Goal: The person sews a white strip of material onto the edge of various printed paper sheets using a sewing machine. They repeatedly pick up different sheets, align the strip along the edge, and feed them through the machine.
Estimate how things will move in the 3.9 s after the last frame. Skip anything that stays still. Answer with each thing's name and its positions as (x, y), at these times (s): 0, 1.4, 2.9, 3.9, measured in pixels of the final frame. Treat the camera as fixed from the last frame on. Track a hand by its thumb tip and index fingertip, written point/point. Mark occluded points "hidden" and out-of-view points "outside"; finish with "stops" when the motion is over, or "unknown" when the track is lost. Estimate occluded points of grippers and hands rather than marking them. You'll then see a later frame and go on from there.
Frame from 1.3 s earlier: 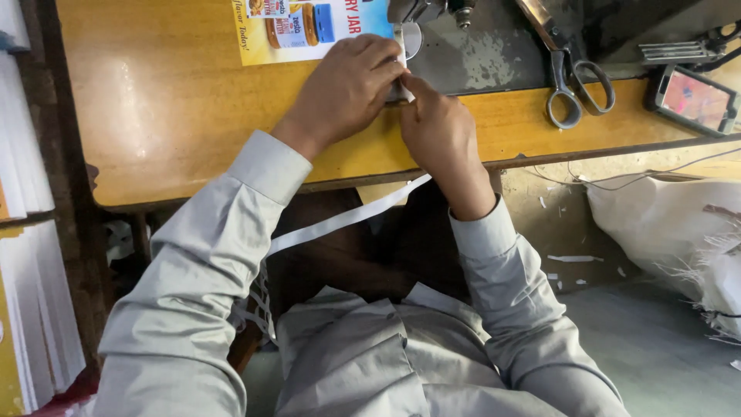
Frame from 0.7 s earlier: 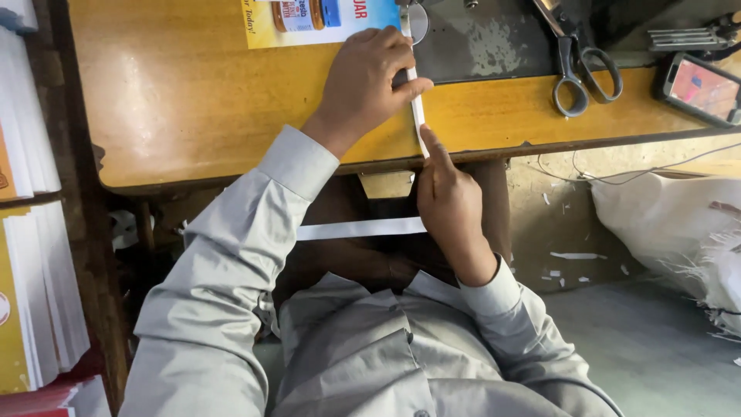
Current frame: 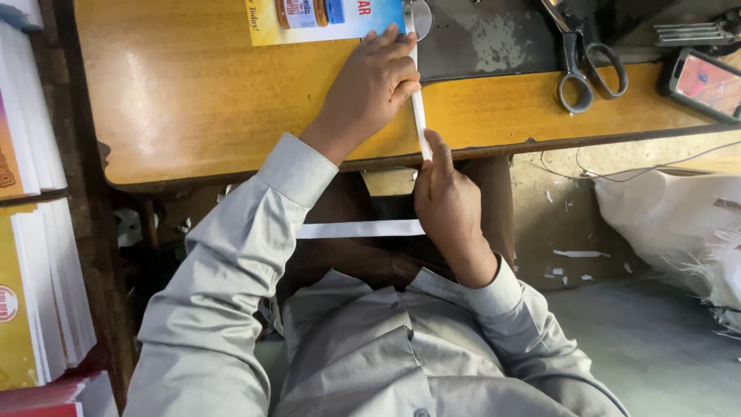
left hand: (414, 77)/(404, 91) (436, 131)/(422, 114) outside outside
right hand: (430, 167)/(431, 134) (436, 186)/(435, 153) (428, 192)/(428, 158) (423, 194)/(427, 158)

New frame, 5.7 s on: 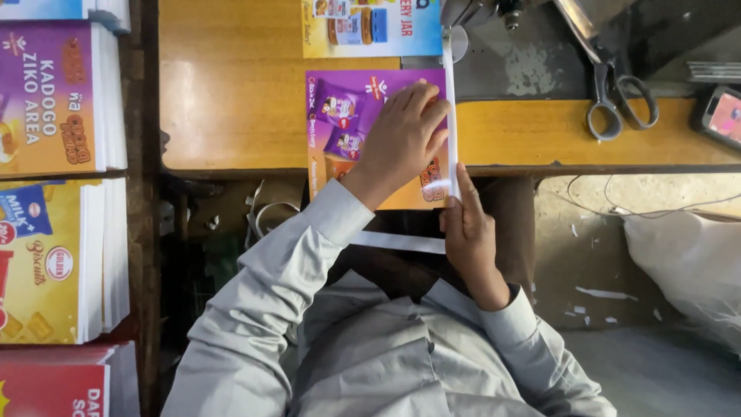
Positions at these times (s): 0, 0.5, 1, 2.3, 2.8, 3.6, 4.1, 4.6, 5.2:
white fabric strip: (453, 156) (452, 161) (452, 146) (449, 130) (455, 131) (454, 129) (458, 143) (457, 133) (449, 136)
purple and orange Kadogo sheet: (377, 139) (380, 137) (379, 111) (372, 33) (378, 22) (384, 37) (386, 29) (383, 32) (374, 32)
left hand: (446, 133)/(449, 110) (457, 154)/(451, 116) (454, 128)/(448, 91) (438, 106)/(441, 108) (444, 107)/(458, 96) (446, 120)/(456, 112) (449, 115)/(465, 104) (445, 118)/(458, 109) (436, 116)/(443, 119)
right hand: (453, 202)/(460, 166) (451, 203)/(453, 172) (450, 189)/(456, 155) (454, 144)/(445, 116) (457, 165)/(457, 131) (462, 178)/(460, 142) (458, 187)/(464, 149) (459, 190)/(459, 150) (457, 198)/(451, 156)

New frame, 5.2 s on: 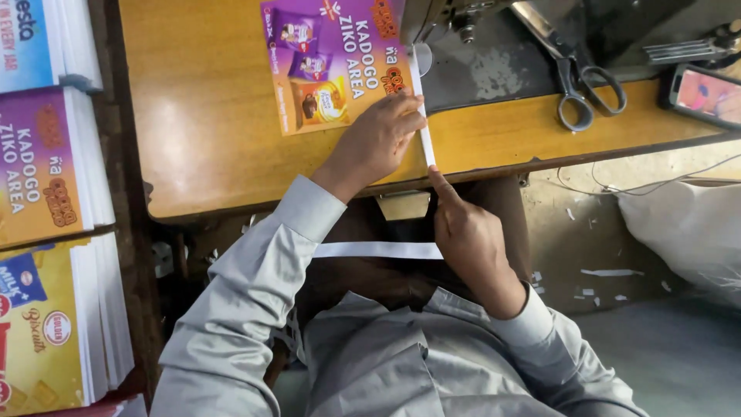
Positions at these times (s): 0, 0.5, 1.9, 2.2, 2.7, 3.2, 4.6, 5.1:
white fabric strip: (427, 148) (428, 149) (424, 139) (430, 155) (436, 186) (437, 183) (428, 169) (431, 184)
purple and orange Kadogo sheet: (338, 61) (339, 57) (326, 33) (332, 27) stops
left hand: (413, 130)/(420, 132) (411, 132)/(420, 135) (422, 125)/(423, 118) (426, 145)/(428, 136) (439, 176)/(435, 152) (441, 155)/(433, 123) (370, 297)/(357, 301) (210, 337)/(194, 326)
right hand: (444, 208)/(433, 168) (443, 207)/(431, 169) (438, 180)/(429, 147) (437, 202)/(432, 167) (441, 219)/(435, 184) (443, 217)/(443, 182) (436, 232)/(439, 243) (437, 238)/(438, 196)

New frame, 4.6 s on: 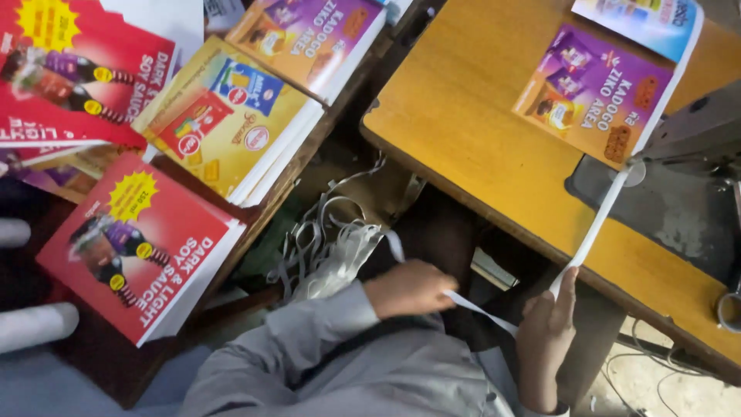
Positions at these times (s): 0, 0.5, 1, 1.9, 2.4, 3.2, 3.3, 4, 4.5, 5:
white fabric strip: (582, 249) (579, 261) (577, 252) (583, 258) (586, 251) (588, 258) (588, 258) (593, 251) (583, 267) (585, 275)
yellow biscuits sheet: (222, 118) (222, 118) (213, 113) (223, 119) (218, 97) (475, 153) (474, 168) (514, 216) stops
left hand: (449, 303)/(435, 297) (344, 228)/(339, 211) (266, 171)/(243, 134) (260, 181)/(253, 159) (208, 168)/(196, 154) (510, 192)/(519, 187) (516, 217)/(526, 208) (592, 286)/(576, 263) (567, 272)/(580, 261) (570, 271)/(594, 260)
right hand: (538, 301)/(535, 310) (550, 304)/(572, 275) (551, 299)/(569, 272) (550, 304)/(573, 277) (553, 299)/(574, 271) (555, 306)/(579, 278) (557, 306)/(580, 278) (559, 305)/(575, 280) (557, 306)/(579, 278) (579, 300)/(585, 278)

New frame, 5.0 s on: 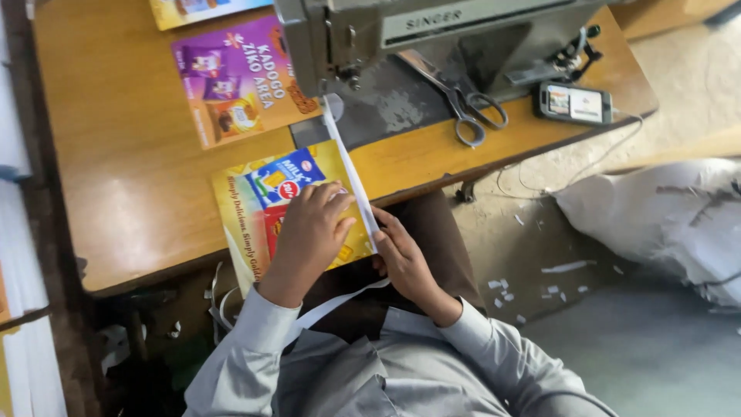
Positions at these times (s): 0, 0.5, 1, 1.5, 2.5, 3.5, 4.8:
white fabric strip: (366, 211) (368, 209) (368, 210) (363, 211) (356, 201) (358, 196) (351, 199)
yellow biscuits sheet: (294, 214) (297, 210) (297, 210) (289, 209) (285, 202) (290, 204) (283, 203)
left hand: (353, 220)/(355, 198) (353, 213)/(355, 197) (355, 202)/(342, 174) (349, 193)/(336, 169) (346, 186)/(330, 166) (345, 172)/(342, 149) (355, 183)/(336, 159)
right hand: (377, 233)/(371, 210) (377, 240)/(375, 205) (375, 239)/(372, 206) (372, 238)/(367, 209) (373, 244)/(364, 211) (381, 249)/(366, 214) (366, 243)/(353, 209)

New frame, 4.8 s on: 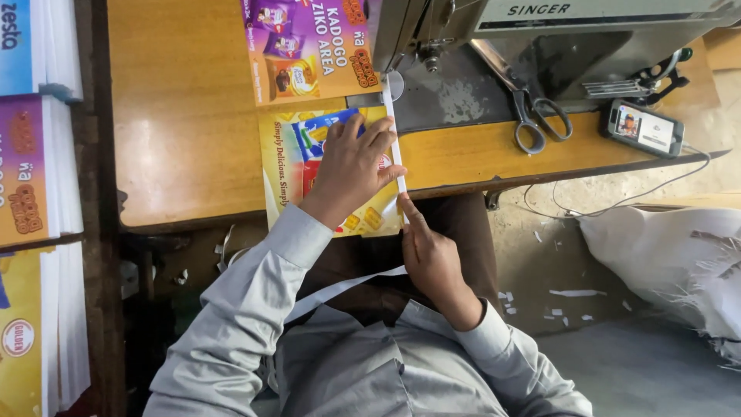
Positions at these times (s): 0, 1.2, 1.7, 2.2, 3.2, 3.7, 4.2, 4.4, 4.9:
yellow biscuits sheet: (330, 174) (330, 172) (329, 172) (327, 164) (324, 133) stops
left hand: (408, 167)/(392, 139) (405, 169)/(392, 141) (405, 178)/(391, 145) (402, 172)/(391, 132) (403, 157)/(390, 136) (402, 169)/(390, 146) (393, 191)/(398, 183) (384, 191)/(396, 190) (379, 185)/(394, 185)

